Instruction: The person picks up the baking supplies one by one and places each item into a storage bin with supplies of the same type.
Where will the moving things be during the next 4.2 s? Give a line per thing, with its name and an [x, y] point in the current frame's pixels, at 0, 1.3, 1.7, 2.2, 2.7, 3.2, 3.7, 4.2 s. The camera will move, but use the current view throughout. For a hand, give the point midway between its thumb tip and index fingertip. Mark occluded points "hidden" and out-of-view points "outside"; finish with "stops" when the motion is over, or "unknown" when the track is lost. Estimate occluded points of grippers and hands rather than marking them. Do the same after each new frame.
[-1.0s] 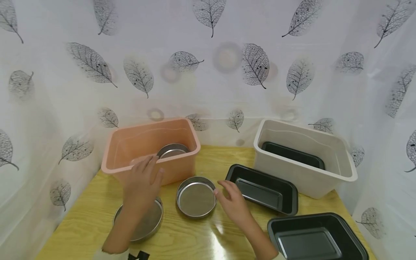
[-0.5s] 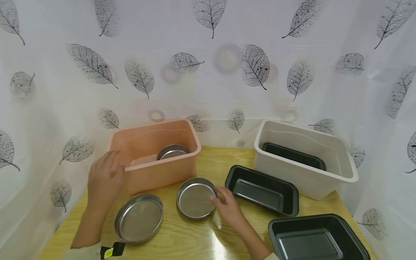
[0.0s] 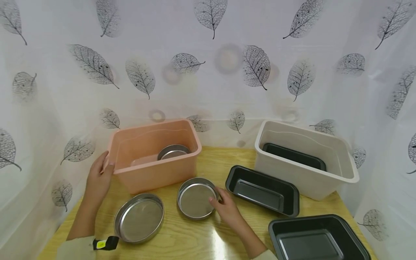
small round steel pan: [198, 199] [199, 197] [199, 193] [200, 180] [201, 168] [193, 154] [182, 144] [171, 138]
right hand: [211, 193] [213, 193] [213, 191] [216, 179] [217, 165] [209, 151] [198, 140] [185, 133]

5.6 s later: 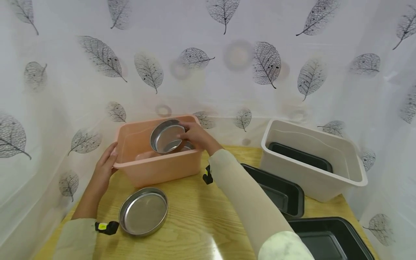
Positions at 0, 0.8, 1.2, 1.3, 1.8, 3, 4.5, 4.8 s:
small round steel pan: [168, 137] [177, 142] [180, 147] stops
right hand: [176, 129] [176, 137] [175, 132] [176, 132] [174, 131] [169, 176] [157, 202] [157, 199]

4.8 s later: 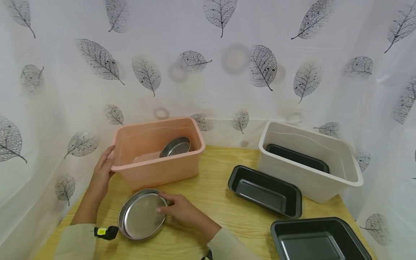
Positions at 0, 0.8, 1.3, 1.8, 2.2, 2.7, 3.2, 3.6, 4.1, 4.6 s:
large round steel pan: [143, 214] [151, 210] [153, 206] [152, 202] [149, 196] [150, 187] [154, 174] [161, 159] [169, 143] [171, 134]
right hand: [155, 202] [165, 198] [168, 194] [169, 191] [168, 186] [169, 176] [174, 165] [180, 151] [186, 136] [186, 128]

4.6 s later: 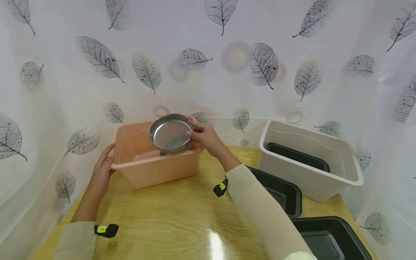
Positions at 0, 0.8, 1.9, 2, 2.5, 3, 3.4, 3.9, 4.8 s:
large round steel pan: [171, 133] [171, 132] [175, 144] stops
left hand: [113, 147] [113, 148] [112, 147] [112, 147] [112, 148] [113, 147] [111, 148] [109, 156] [130, 184]
right hand: [187, 126] [182, 125] [180, 129] [180, 129] [180, 129] [185, 128] [195, 127] [210, 125] [257, 130]

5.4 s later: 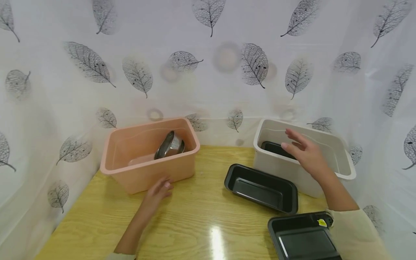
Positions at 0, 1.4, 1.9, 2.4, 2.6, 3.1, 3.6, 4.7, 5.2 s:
black loaf pan: [261, 189] [261, 189] [261, 189] [261, 188] [261, 188] [262, 188] [259, 189] [262, 180] [275, 168]
left hand: [169, 180] [219, 173] [227, 173] [230, 173] [231, 173] [231, 173] [228, 173] [224, 165] [233, 152]
right hand: [285, 136] [351, 156] unknown

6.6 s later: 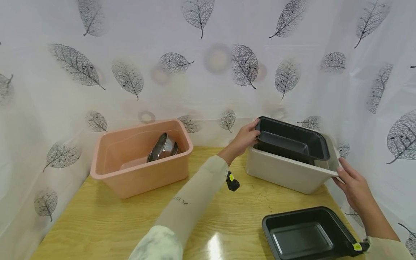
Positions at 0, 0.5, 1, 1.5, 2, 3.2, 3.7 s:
black loaf pan: [291, 139] [286, 143] [279, 144] [282, 149] stops
left hand: [260, 125] [267, 126] [270, 129] [269, 129] [272, 128] [261, 156] [258, 186]

